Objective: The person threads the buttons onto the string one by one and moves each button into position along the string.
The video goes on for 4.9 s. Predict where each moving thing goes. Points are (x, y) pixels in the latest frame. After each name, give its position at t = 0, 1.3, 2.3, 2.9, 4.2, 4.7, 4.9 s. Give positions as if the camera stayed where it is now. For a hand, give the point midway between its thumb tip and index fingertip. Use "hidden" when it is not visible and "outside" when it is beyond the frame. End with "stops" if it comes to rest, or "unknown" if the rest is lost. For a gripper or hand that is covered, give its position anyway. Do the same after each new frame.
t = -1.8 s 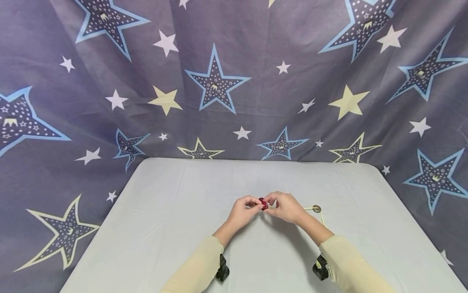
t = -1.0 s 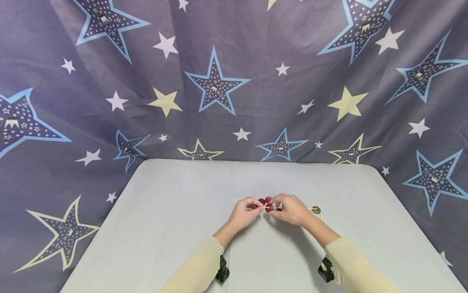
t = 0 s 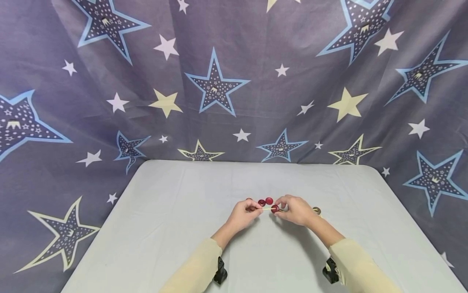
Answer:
dark red button: (275, 208) (280, 208) (282, 207) (284, 207) (291, 209) (294, 209) (297, 210)
pale yellow string: (268, 208) (271, 210) (272, 210) (272, 211) (274, 211) stops
right hand: (270, 209) (276, 208) (278, 208) (280, 208) (287, 209) (290, 210) (292, 210)

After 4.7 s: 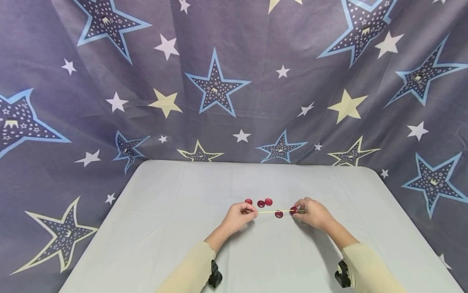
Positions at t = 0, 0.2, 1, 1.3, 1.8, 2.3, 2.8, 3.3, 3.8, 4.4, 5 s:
dark red button: (294, 210) (296, 211) (302, 211) (304, 212) (306, 211) (308, 211) (308, 211) (308, 211) (307, 210) hidden hidden
right hand: (290, 211) (292, 211) (297, 211) (299, 212) (301, 211) (303, 211) (303, 212) (303, 211) (301, 208) (292, 203) (279, 203)

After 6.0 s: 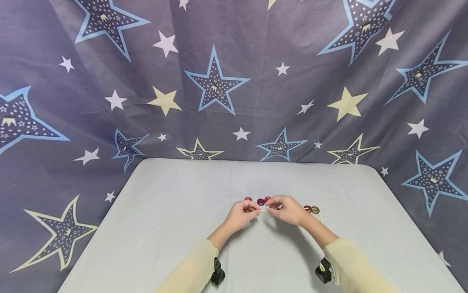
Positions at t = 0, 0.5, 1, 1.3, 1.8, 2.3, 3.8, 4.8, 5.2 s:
dark red button: (278, 212) (278, 212) (278, 212) (278, 212) (278, 212) (278, 211) (275, 209) (269, 206) (266, 206)
pale yellow string: (265, 210) (264, 209) (265, 209) (268, 208) (279, 204) (288, 202) (286, 200) (285, 200) (281, 198)
left hand: (255, 210) (257, 211) (257, 210) (258, 210) (267, 210) (274, 212) (271, 208) (266, 206) (263, 206)
right hand: (262, 207) (260, 211) (263, 210) (267, 209) (276, 205) (280, 201) (280, 201) (278, 200) (276, 199)

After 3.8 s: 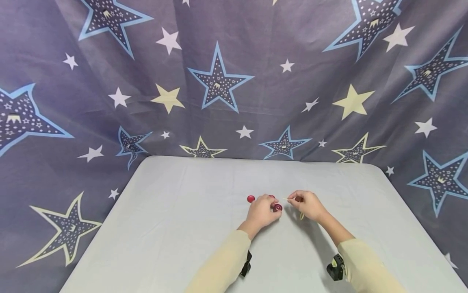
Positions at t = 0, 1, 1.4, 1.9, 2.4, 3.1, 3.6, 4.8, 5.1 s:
dark red button: (278, 208) (272, 205) (269, 205) (265, 203) stops
pale yellow string: (290, 199) (288, 199) (284, 197) (282, 199) (279, 198) (276, 200) (272, 202) stops
left hand: (274, 207) (269, 205) (266, 205) (262, 203) stops
right hand: (283, 200) (281, 199) (279, 198) (277, 199) (274, 200) (271, 200) (268, 202) stops

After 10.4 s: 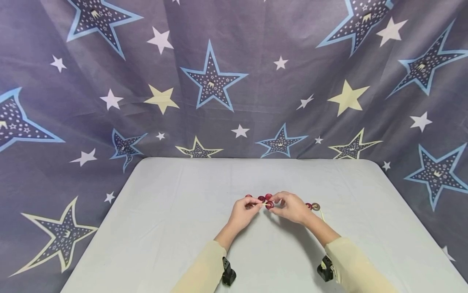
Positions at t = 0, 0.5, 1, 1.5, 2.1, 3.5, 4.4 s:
dark red button: (269, 204) (273, 204) (277, 203) (279, 202) (281, 203) (286, 202) (293, 201)
pale yellow string: (266, 203) (267, 203) (269, 203) (269, 203) (271, 203) (273, 202) (277, 202)
right hand: (265, 205) (268, 205) (272, 204) (274, 203) (277, 203) (281, 203) (289, 202)

